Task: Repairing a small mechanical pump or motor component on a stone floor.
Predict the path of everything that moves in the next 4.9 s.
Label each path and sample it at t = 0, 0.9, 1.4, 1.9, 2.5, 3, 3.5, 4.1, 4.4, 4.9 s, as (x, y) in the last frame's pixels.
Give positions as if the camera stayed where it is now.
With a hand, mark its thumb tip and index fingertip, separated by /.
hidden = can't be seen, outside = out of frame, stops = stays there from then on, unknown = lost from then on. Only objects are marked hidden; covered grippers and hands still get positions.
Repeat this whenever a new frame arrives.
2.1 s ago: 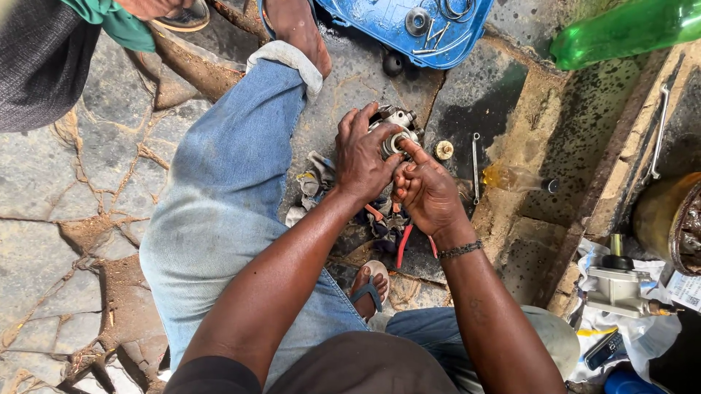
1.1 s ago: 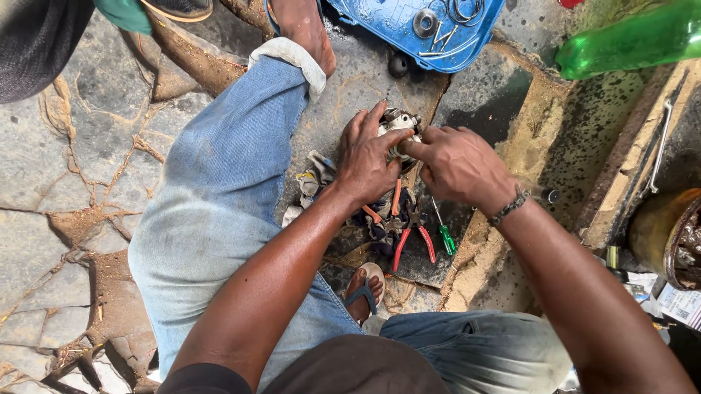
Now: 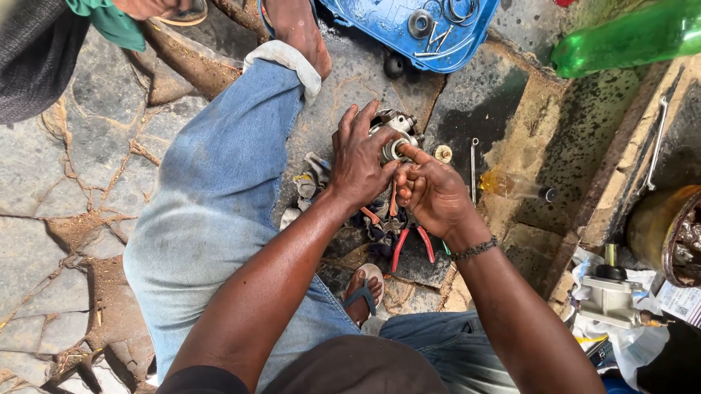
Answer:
round metal pump housing: (394, 139) (385, 137) (389, 148) (389, 148) (389, 148) (389, 148) (389, 148) (398, 149) (400, 149) (404, 153)
thin wire retaining ring: hidden hidden hidden hidden hidden hidden (384, 212) (423, 185) (423, 183) (427, 174)
left hand: (398, 166)/(397, 138) (390, 171)/(393, 126) (343, 164)/(327, 137) (346, 206)/(342, 186) (343, 210)/(344, 191) (332, 202)/(335, 190) (378, 210)/(389, 211) (405, 164)/(409, 141) (409, 162)/(411, 141) (412, 168)/(410, 150)
right hand: (413, 168)/(399, 146) (542, 254)/(551, 231) (606, 265)/(622, 267) (606, 255)/(616, 254) (445, 232)/(446, 211) (363, 253)/(362, 231) (389, 208)/(380, 206) (431, 190)/(431, 186) (435, 189)/(434, 184) (438, 180)/(437, 175)

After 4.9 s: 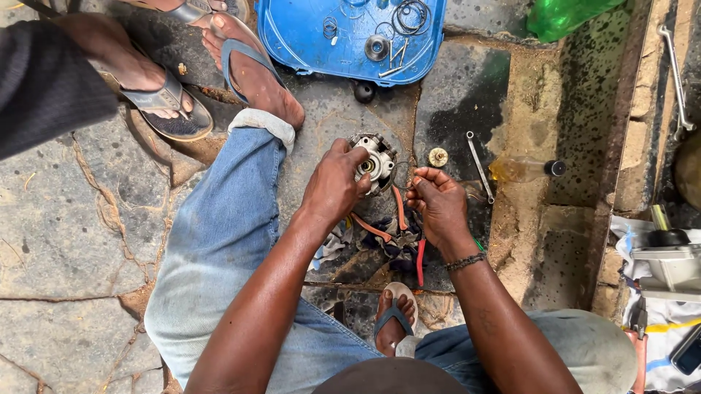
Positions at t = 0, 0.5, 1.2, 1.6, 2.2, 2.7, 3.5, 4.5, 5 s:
cream plastic piston: (438, 156) (438, 156) (438, 156) (438, 156) (438, 156) (438, 156) (438, 156) (464, 166) (455, 208)
thin wire retaining ring: (404, 176) (432, 183) (472, 195) (496, 196) (507, 184) (513, 183) (532, 177) hidden hidden
left hand: (369, 177)/(364, 160) (368, 176)/(364, 153) (366, 178)/(362, 153) (367, 174)/(364, 172) (360, 177)/(367, 174) (361, 169)/(366, 167) (392, 181)/(384, 148) (464, 179)/(466, 159) (460, 233)/(453, 190)
right hand: (416, 178)/(416, 174) (447, 186)/(447, 182) (493, 200)/(491, 195) (511, 196)/(510, 190) (525, 189)/(525, 181) (533, 190)/(532, 181) (552, 184)/(551, 176) (592, 208)/(590, 207) (475, 201)/(462, 209)

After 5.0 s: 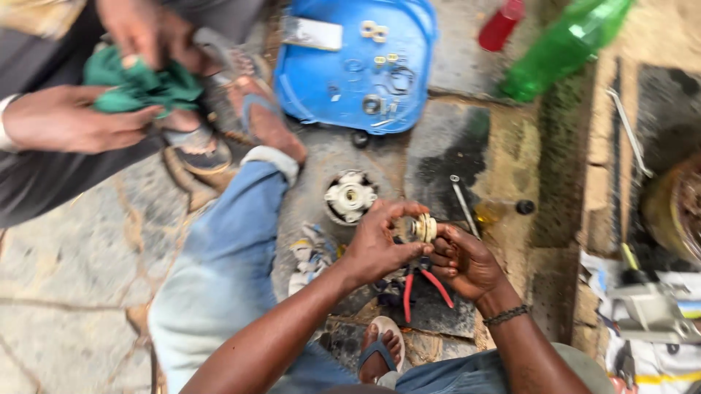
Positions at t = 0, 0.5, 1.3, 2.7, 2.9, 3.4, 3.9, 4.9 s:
cream plastic piston: (423, 228) (369, 221) (359, 189) (355, 188) (356, 188) (312, 169) (319, 180) (355, 189)
left hand: (424, 249)/(421, 210) (370, 241)/(364, 208) (353, 207)/(348, 176) (355, 207)/(347, 171) (355, 202)/(348, 174) (311, 175)/(308, 170) (314, 184)/(319, 181) (355, 203)/(347, 174)
right hand: (448, 226)/(436, 233) (383, 214)/(379, 218) (370, 192)/(371, 186) (375, 188)/(375, 186) (378, 188)/(377, 187) (382, 186)/(380, 186) (384, 188)/(382, 186) (371, 189)/(371, 187)

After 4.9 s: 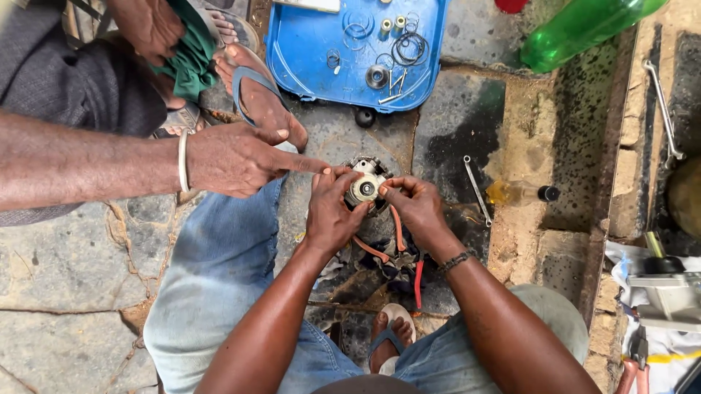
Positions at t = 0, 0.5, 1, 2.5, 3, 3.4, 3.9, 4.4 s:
round metal pump housing: (368, 181) (368, 181) (365, 191) (368, 195) (371, 196) (370, 204) (371, 197) (372, 198)
left hand: (369, 206)/(360, 176) (367, 193)/(351, 172) (367, 197)/(339, 179) (370, 199)/(346, 177) (372, 198)/(351, 173) (365, 200)/(351, 178) (368, 198)/(354, 172) (366, 199)/(355, 169)
right hand: (383, 189)/(382, 186) (379, 191)/(383, 190) (378, 197)/(383, 199) (380, 198)/(385, 201) (383, 196)/(388, 202) (376, 206)/(385, 206) (369, 208)/(389, 203) (370, 208)/(388, 202)

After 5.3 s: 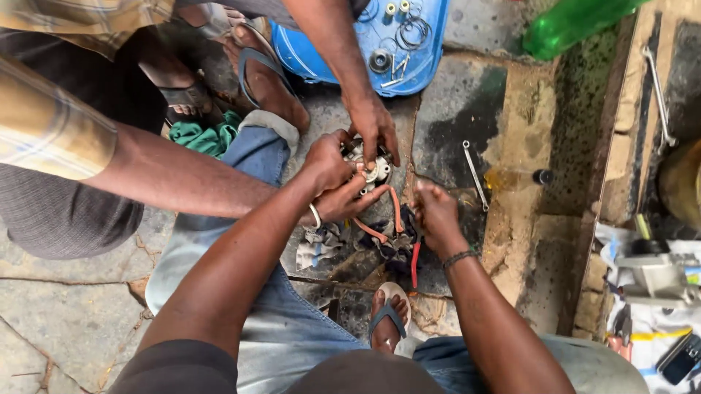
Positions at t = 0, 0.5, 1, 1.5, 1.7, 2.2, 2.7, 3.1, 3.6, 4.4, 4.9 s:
thin wire retaining ring: hidden hidden hidden hidden hidden hidden hidden hidden (386, 210) (364, 172) hidden
left hand: (362, 168)/(352, 144) (361, 164)/(348, 144) (360, 166)/(347, 143) (362, 168)/(347, 143) (361, 170)/(347, 145) (359, 167)/(349, 145) (363, 166)/(348, 143) (367, 167)/(348, 140) (369, 165)/(354, 138) (350, 165)/(342, 141) (357, 149)/(360, 132)
right hand: (417, 184)/(413, 194) (367, 232)/(369, 219) (338, 220)/(340, 218) (343, 229)/(340, 231) (350, 221)/(350, 217) (336, 234)/(335, 212) (375, 233)/(379, 223) (334, 227)/(325, 213) (397, 207)/(396, 207) (364, 174)/(369, 177) (384, 173)/(374, 170)

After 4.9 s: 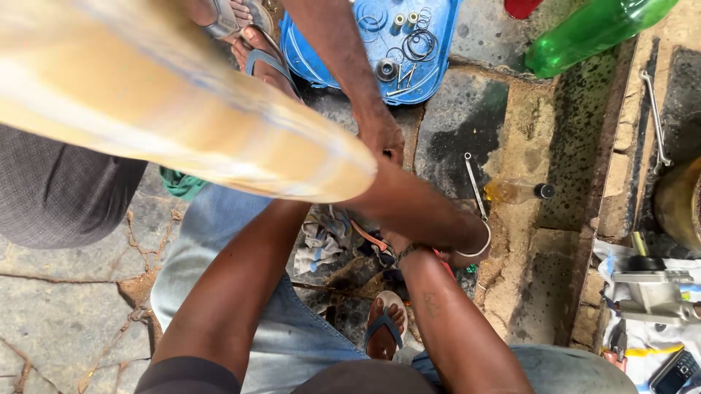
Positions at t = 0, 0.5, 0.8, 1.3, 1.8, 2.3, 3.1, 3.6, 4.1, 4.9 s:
round metal pump housing: (367, 177) (366, 173) (366, 170) (360, 162) (386, 154) (368, 165) (395, 163) (395, 167) (391, 169) (378, 178)
cream plastic piston: hidden hidden hidden hidden hidden (367, 167) (393, 165) (394, 168) (389, 168) hidden
left hand: (365, 158)/(369, 140) (334, 146)/(354, 147) (323, 131)/(298, 124) (397, 181)/(404, 185) (375, 151)/(394, 158) (331, 160)/(345, 164) (364, 195)/(350, 189) (362, 196)/(352, 188) (355, 193)/(352, 187) (391, 164)/(389, 169)
right hand: (393, 183)/(383, 179) (371, 193)/(368, 192) (376, 182)/(384, 179) (412, 172)/(393, 170) (372, 185)/(388, 168) (366, 184)/(375, 171) (363, 183)/(376, 168) (366, 184)/(378, 170) (366, 184)/(379, 171) (411, 261)/(440, 242)

